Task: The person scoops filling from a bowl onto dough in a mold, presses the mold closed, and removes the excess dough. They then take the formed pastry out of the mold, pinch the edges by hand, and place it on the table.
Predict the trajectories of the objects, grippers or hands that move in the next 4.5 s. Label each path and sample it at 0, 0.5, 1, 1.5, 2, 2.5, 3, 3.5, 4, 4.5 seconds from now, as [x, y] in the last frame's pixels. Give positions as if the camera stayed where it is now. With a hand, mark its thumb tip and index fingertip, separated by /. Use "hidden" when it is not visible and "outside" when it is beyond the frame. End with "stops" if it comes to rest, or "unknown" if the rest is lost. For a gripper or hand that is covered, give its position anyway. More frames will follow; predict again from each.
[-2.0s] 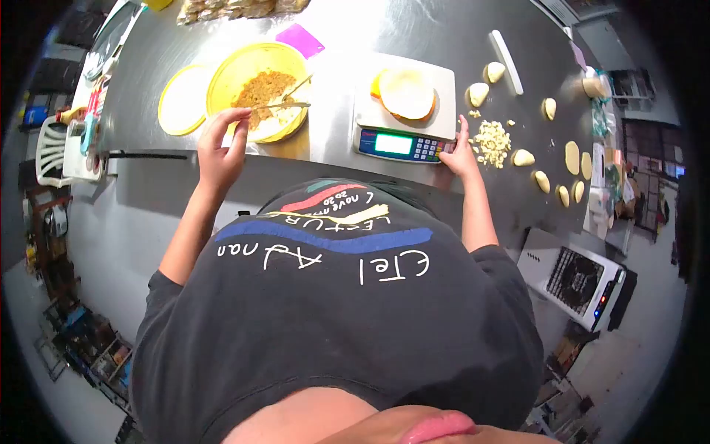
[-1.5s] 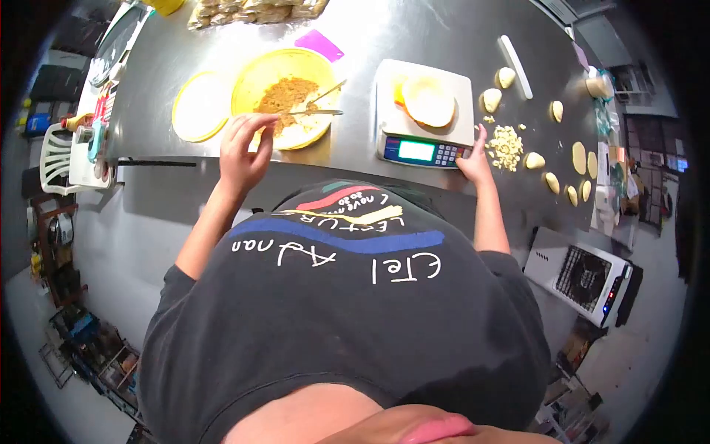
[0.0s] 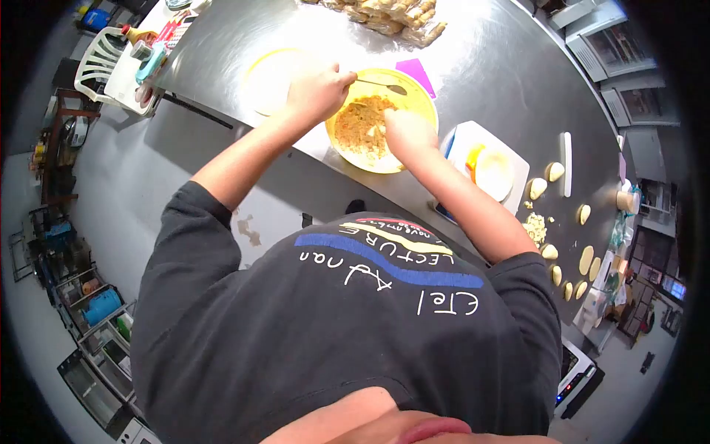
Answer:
large metal spoon: [379, 131] [372, 153] [412, 147] [481, 159] [525, 210] [529, 214] [549, 218] [556, 219] [522, 176] [372, 124]
smaller metal spoon: [379, 84] [376, 86] [377, 86] [449, 144] [499, 198] [494, 192] [497, 198] [493, 198] [429, 115] [336, 76]
portion of pale filling: hidden hidden [380, 140] [446, 126] [499, 179] [496, 177] stops
left hand: [346, 84]/[351, 80] [346, 84]/[351, 80] [343, 87]/[346, 82] [344, 118]/[347, 116] [474, 209]/[473, 203] [468, 205]/[469, 197] [475, 207]/[475, 198] [474, 214]/[470, 201] [402, 157]/[405, 142] [331, 110]/[330, 98]
right hand: [394, 125]/[394, 125] [404, 154]/[399, 153] [466, 159]/[439, 151] [511, 191]/[496, 173] [535, 232]/[525, 213] [539, 230]/[530, 215] [556, 242]/[549, 225] [553, 249]/[556, 232] [536, 207]/[533, 182] [394, 130]/[388, 126]

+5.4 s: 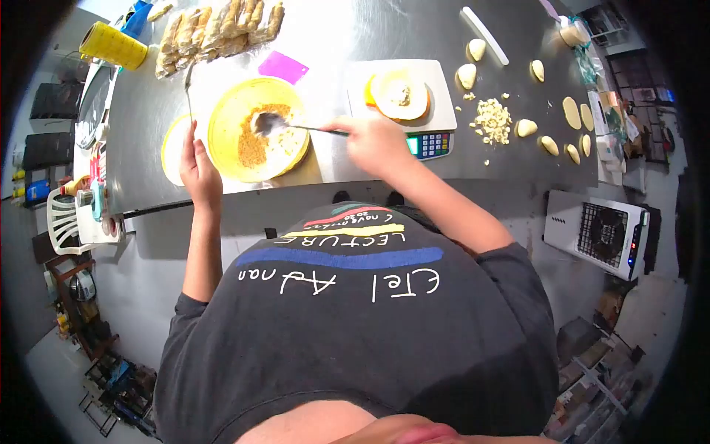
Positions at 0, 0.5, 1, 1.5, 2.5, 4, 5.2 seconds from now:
large metal spoon: [297, 127] [438, 98] [447, 95] [439, 93] [437, 87] [443, 95] [291, 120]
smaller metal spoon: [189, 94] [383, 94] [401, 97] [400, 99] [386, 96] [396, 100] [206, 172]
left hand: [196, 141]/[194, 123] [340, 126]/[361, 101] [360, 127]/[379, 101] [360, 131]/[377, 109] [362, 118]/[359, 111] [377, 121]/[391, 119] [207, 211]/[222, 200]
right hand: [356, 137]/[327, 129] [477, 121]/[463, 108] [485, 116]/[470, 105] [476, 109]/[462, 99] [478, 112]/[464, 98] [482, 134]/[471, 115] [319, 114]/[295, 105]

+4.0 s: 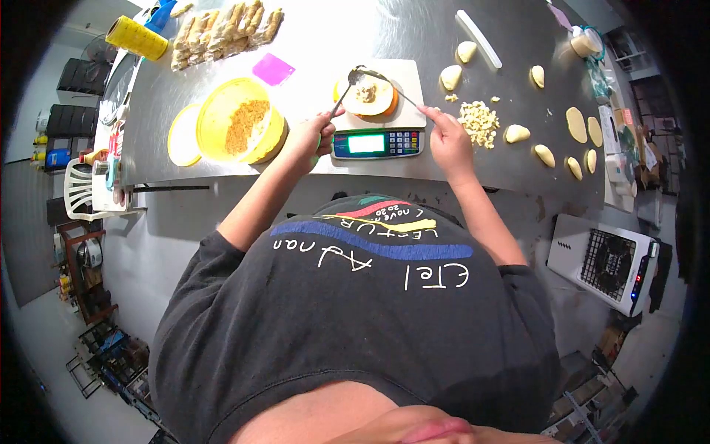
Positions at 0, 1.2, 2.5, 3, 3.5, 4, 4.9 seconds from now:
orange pastry mold: [367, 98] [367, 98] [356, 94] [342, 103] [442, 124] [549, 176] [556, 179]
round dough disc: [367, 95] [367, 95] [358, 93] [342, 103] [446, 123] [552, 177] [558, 181]
large metal spoon: [392, 88] [251, 113] [373, 67] [370, 60] [526, 101] [573, 186] [589, 178]
smaller metal spoon: [344, 94] [187, 152] [255, 114] stops
portion of pale filling: [366, 93] [366, 93] [359, 96] [343, 102] [445, 124] [550, 176] [556, 185]
left hand: [327, 115]/[344, 113] [181, 183]/[195, 176] [310, 104]/[315, 108] [301, 90]/[321, 94] [418, 75]/[459, 96] [546, 124]/[572, 155] [555, 126]/[579, 157]
right hand: [438, 128]/[422, 107] [270, 108]/[255, 101] [375, 104]/[385, 86] [366, 119]/[376, 89] [536, 152]/[533, 124] [608, 202]/[600, 195] [618, 194]/[615, 189]

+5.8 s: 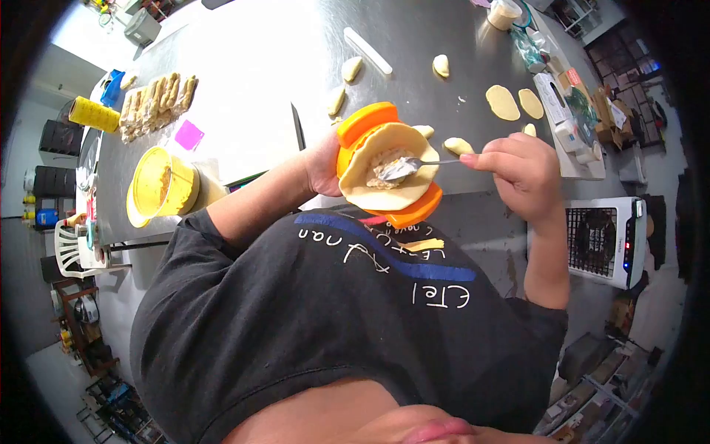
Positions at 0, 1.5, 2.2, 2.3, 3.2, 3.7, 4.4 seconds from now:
orange pastry mold: [389, 166] [387, 177] [387, 172] [386, 173] [378, 172] [375, 172] [286, 170]
round dough disc: [389, 168] [387, 179] [387, 173] [386, 174] [378, 172] [376, 173] [287, 169]
large metal spoon: [423, 164] [435, 163] [419, 178] [413, 177] [402, 162] [414, 158] [308, 159]
portion of pale filling: [388, 170] [386, 180] [386, 172] [385, 173] [377, 176] [376, 176] [288, 170]
left hand: [369, 112]/[411, 130] [373, 116]/[416, 138] [375, 119]/[414, 136] [374, 121]/[412, 140] [360, 116]/[401, 133] [357, 116]/[398, 136] [263, 124]/[293, 131]
right hand: [495, 163]/[472, 159] [508, 160]/[488, 158] [491, 173]/[466, 171] [483, 172]/[457, 168] [464, 158]/[441, 157] [486, 157]/[462, 152] [379, 131]/[346, 135]

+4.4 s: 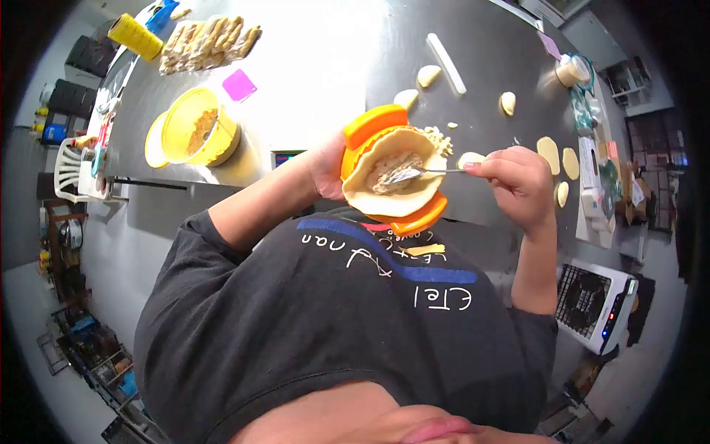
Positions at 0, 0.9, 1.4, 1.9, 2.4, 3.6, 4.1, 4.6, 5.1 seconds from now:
orange pastry mold: [393, 172] [158, 148] [117, 171] [151, 140] [275, 129] [554, 283] [536, 293] [541, 307] [537, 314]
round dough disc: [394, 172] [159, 148] [117, 171] [151, 140] [275, 129] [554, 283] [536, 292] [542, 309] [538, 313]
large metal spoon: [425, 172] [158, 131] [198, 131] [164, 121] hidden hidden hidden hidden hidden
portion of pale filling: [394, 173] [158, 150] [118, 169] [151, 140] [275, 128] [553, 284] [535, 293] [543, 309] [538, 314]
left hand: [379, 114]/[416, 137] [142, 127]/[158, 120] [101, 171]/[111, 155] [133, 126]/[148, 116] [268, 86]/[296, 101] [579, 251]/[578, 287] [563, 255]/[553, 276] [544, 302]/[567, 275] [533, 294]/[563, 279]
right hand: [497, 175]/[474, 168] [181, 97]/[165, 107] [202, 119]/[208, 117] [177, 122]/[162, 91] unknown

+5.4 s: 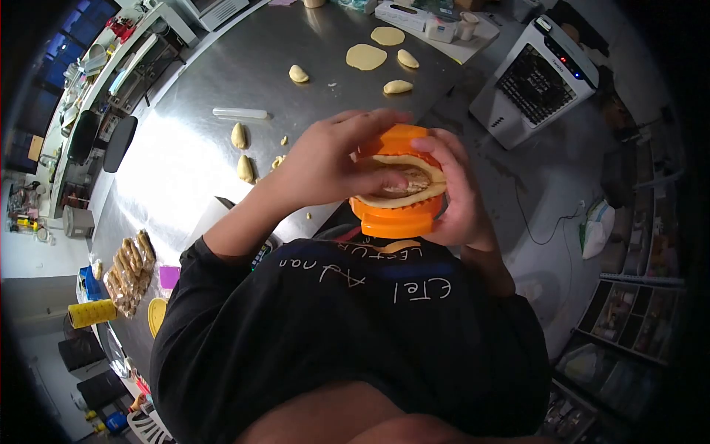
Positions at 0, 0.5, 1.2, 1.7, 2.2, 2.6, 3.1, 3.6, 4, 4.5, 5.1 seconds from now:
orange pastry mold: [399, 183] [394, 191] [403, 177] [409, 177] [417, 169] [415, 169] [407, 173] [396, 175] [384, 169] [382, 159] [332, 181]
round dough disc: [404, 182] [398, 190] [417, 179] [425, 180] [421, 169] [417, 169] [406, 172] [395, 175] [384, 170] [382, 161] [331, 183]
portion of pale filling: [410, 181] [397, 188] hidden hidden [421, 165] [422, 169] [408, 169] [396, 174] hidden hidden hidden
left hand: [394, 181]/[402, 121] [410, 175]/[415, 124] [405, 248]/[428, 183] [412, 234]/[429, 183] [404, 231]/[419, 179] [388, 239]/[403, 175] [363, 220]/[375, 182] [351, 239]/[336, 131] [378, 201]/[367, 142] [369, 191]/[353, 140] [320, 203]/[310, 171]
right hand: [394, 223]/[415, 145] [393, 223]/[407, 146] [397, 205]/[416, 143] [398, 202]/[417, 141] [404, 203]/[436, 143] [400, 210]/[447, 144] [395, 218]/[451, 150] [398, 210]/[439, 141] [390, 167]/[400, 136] [396, 163]/[414, 138] [339, 183]/[351, 176]

